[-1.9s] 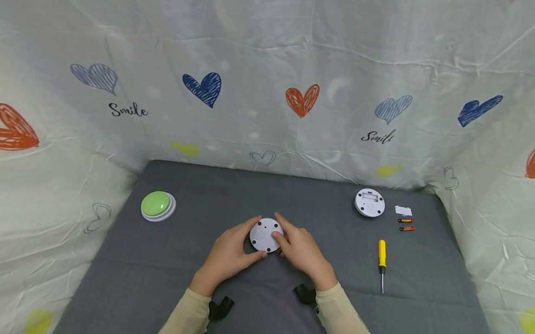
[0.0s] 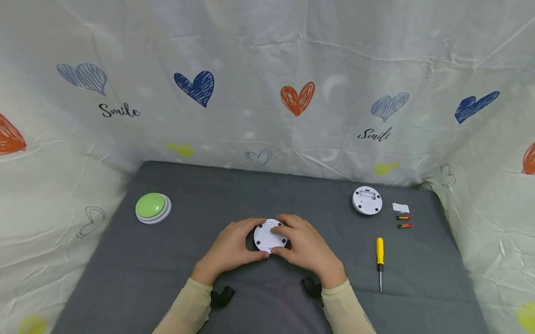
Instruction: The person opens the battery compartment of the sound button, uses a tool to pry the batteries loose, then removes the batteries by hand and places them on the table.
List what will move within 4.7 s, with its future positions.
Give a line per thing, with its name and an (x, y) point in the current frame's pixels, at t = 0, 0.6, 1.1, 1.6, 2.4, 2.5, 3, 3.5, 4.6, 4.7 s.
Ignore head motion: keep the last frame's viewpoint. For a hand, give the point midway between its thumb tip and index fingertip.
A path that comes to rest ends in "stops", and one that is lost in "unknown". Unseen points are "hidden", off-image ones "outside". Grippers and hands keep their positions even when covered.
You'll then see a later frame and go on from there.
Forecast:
right hand: (256, 238) (256, 241) (256, 243) (256, 244) (257, 242) (257, 241) (256, 244) (251, 245) (264, 232) (265, 231)

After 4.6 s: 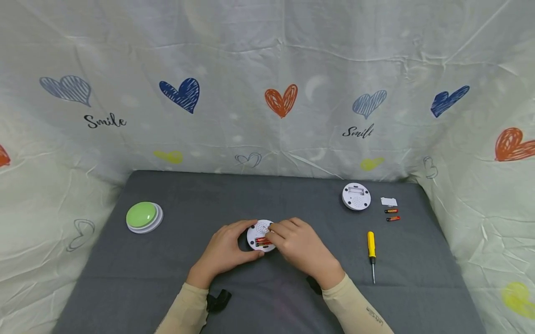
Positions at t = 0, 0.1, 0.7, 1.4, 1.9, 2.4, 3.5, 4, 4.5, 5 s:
white battery cover: hidden hidden (307, 223) (386, 211) (403, 206) (407, 202) stops
right hand: (256, 234) (258, 233) (295, 224) (372, 213) (387, 209) (391, 205) (390, 204) (386, 211) (351, 229) (348, 236)

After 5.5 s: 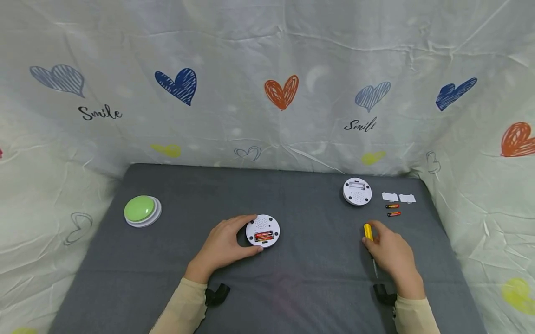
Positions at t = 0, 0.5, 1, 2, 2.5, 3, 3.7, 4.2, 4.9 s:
yellow-handled screwdriver: (370, 242) (359, 228) (313, 222) (289, 229) (288, 232) (293, 231) (297, 227) stops
right hand: (346, 230) (340, 218) (301, 218) (274, 227) (269, 232) (272, 232) (277, 227) (280, 223) (280, 224)

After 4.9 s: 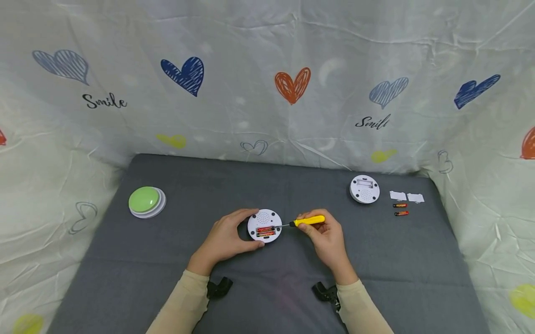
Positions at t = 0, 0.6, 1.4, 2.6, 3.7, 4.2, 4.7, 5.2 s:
round sound button with white base: (264, 226) (264, 227) (265, 227) (264, 226) (259, 231) (258, 231) (259, 232) (257, 237)

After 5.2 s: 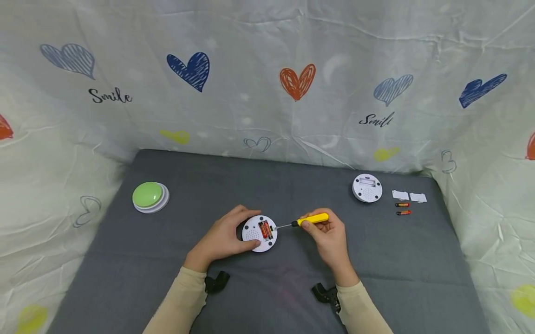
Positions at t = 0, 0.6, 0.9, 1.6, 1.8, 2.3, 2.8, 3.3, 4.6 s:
yellow-handled screwdriver: (308, 221) (302, 224) (299, 226) (293, 226) (294, 226) (292, 229) (293, 227) (300, 222) (301, 223)
right hand: (288, 219) (284, 222) (281, 225) (275, 227) (276, 227) (274, 228) (273, 228) (281, 222) (283, 221)

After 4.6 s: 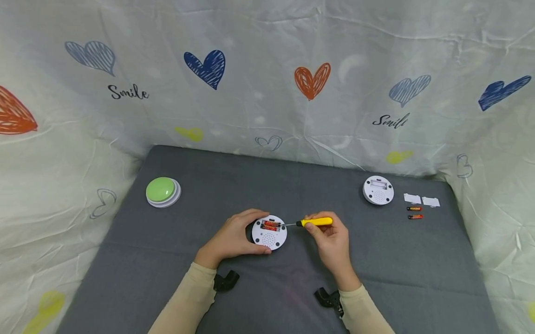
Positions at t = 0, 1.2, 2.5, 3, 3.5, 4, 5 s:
yellow-handled screwdriver: (312, 223) (350, 218) (399, 246) stops
right hand: (292, 220) (332, 209) (377, 233) (359, 227) (285, 227) (265, 228) (263, 229)

